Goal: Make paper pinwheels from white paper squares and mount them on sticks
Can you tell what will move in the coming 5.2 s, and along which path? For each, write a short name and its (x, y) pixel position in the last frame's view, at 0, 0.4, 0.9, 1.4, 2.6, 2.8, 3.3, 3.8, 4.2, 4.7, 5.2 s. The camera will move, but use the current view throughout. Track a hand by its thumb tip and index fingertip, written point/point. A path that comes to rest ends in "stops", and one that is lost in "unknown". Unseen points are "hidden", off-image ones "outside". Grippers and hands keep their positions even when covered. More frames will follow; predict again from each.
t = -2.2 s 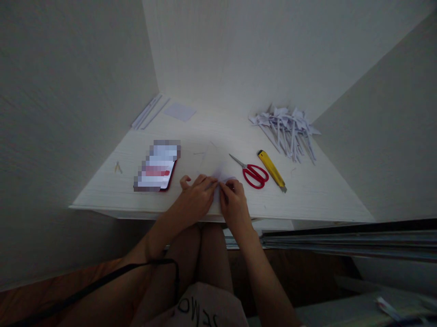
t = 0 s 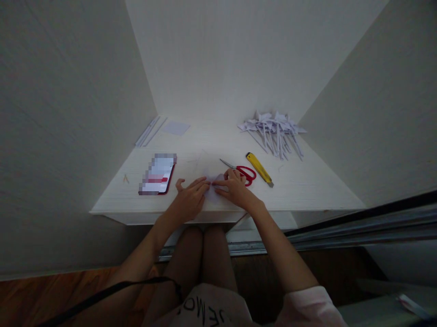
left hand: (201, 195)/(211, 189) (201, 189)/(212, 182) (201, 189)/(213, 182) (203, 189)/(212, 187) (202, 191)/(212, 186) (202, 192)/(213, 186) (200, 192)/(212, 186) (201, 192)/(210, 186) (201, 192)/(210, 186) (201, 192)/(211, 186) (189, 191)/(194, 182)
right hand: (217, 190)/(212, 184) (218, 188)/(214, 185) (229, 185)/(227, 179) (229, 193)/(222, 184) (224, 194)/(215, 187) (221, 187)/(217, 187) (216, 182)/(214, 184) (215, 182)/(213, 184) (214, 182)/(213, 181) (215, 185)/(212, 187) (219, 185)/(213, 186)

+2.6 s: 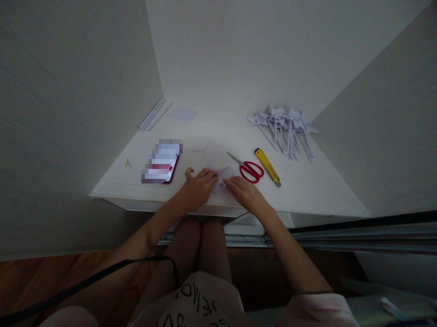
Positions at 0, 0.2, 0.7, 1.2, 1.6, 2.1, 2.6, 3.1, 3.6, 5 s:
left hand: (208, 184)/(219, 180) (208, 185)/(220, 181) (206, 186)/(219, 180) (207, 185)/(217, 180) (207, 185)/(217, 180) (207, 185)/(217, 180) (194, 184)/(201, 174) (207, 185)/(221, 176) (207, 184)/(219, 171) (204, 190)/(222, 187)
right hand: (230, 189)/(221, 182) (228, 183)/(223, 181) (222, 176)/(220, 178) (221, 176)/(219, 178) (221, 176)/(220, 175) (222, 179)/(218, 181) (226, 180)/(219, 180) (226, 180)/(220, 180) (230, 187)/(227, 176) (229, 182)/(230, 174)

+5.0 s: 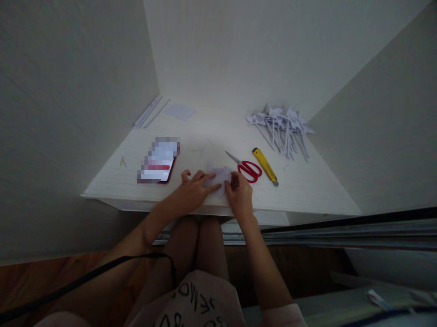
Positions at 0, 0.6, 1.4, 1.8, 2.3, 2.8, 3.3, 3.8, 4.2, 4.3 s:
left hand: (203, 190)/(221, 187) (204, 190)/(219, 185) (204, 190)/(220, 187) (205, 188)/(219, 187) (196, 184)/(199, 170) (211, 189)/(216, 187) (211, 178)/(212, 177) (213, 181)/(218, 179) (212, 188)/(217, 181) (211, 188)/(216, 181)
right hand: (228, 181)/(229, 174) (222, 181)/(217, 177) (221, 182)/(213, 176) (219, 182)/(215, 177) (221, 178)/(216, 180) stops

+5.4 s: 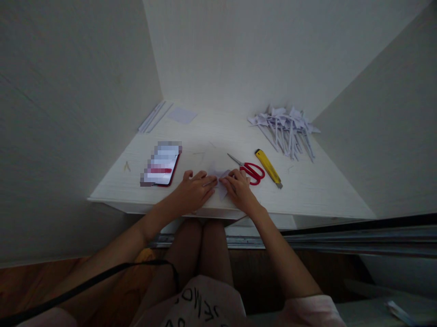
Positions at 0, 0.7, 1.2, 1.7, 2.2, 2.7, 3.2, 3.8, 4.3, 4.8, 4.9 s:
yellow utility knife: (268, 168) (268, 168) (268, 168) (268, 168) (268, 168) (268, 168) (268, 165) (296, 149) (268, 202) (258, 198) (258, 198)
left hand: (213, 190)/(218, 183) (204, 182)/(215, 180) (208, 180)/(216, 166) (206, 184)/(218, 178) (213, 194)/(218, 183) (210, 194)/(218, 184) (211, 197)/(216, 188) stops
right hand: (223, 181)/(221, 183) (220, 181)/(219, 182) (218, 182)/(217, 184) (220, 181)/(218, 184) (219, 180)/(217, 189) (221, 176)/(218, 185) (263, 165)/(262, 161) (284, 163)/(289, 162) (244, 181)/(240, 177) (231, 182)/(227, 178) (230, 182)/(226, 178)

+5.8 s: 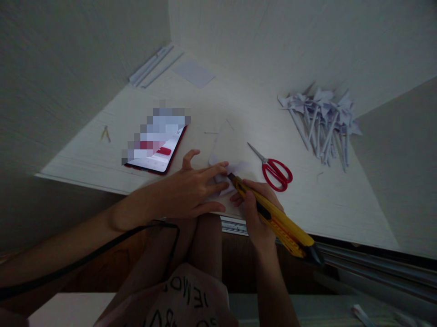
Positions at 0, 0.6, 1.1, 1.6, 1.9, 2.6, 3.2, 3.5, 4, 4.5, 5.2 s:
yellow utility knife: (277, 221) (268, 230) (266, 233) (286, 226) (273, 222) (249, 225) (255, 226) (252, 227) (244, 225) (250, 228) (283, 212)
right hand: (246, 193)/(244, 181) (239, 198)/(240, 184) (238, 203)/(240, 187) (269, 197)/(268, 181) (249, 198)/(248, 181) (233, 196)/(232, 182) (236, 194)/(237, 182) (234, 198)/(233, 182) (231, 198)/(227, 184) (232, 200)/(230, 188) (256, 185)/(248, 178)

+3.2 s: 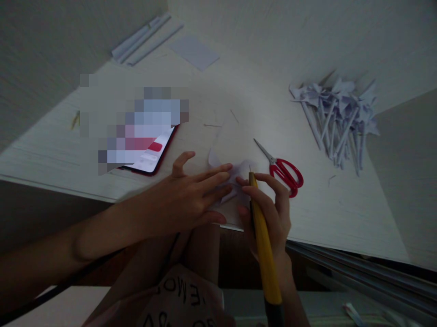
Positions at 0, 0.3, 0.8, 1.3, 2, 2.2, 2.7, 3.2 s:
yellow utility knife: (264, 248) (260, 249) (248, 242) (257, 250) (299, 231) (288, 227) (279, 230) (277, 228)
left hand: (218, 211)/(239, 190) (218, 212)/(238, 189) (218, 210)/(236, 191) (213, 213)/(232, 193) stops
right hand: (241, 204)/(243, 190) (238, 209)/(238, 191) (234, 206)/(230, 192) (235, 210)/(234, 198) (266, 195)/(257, 185) (260, 195)/(251, 184) (253, 201)/(248, 187) (251, 203)/(247, 187)

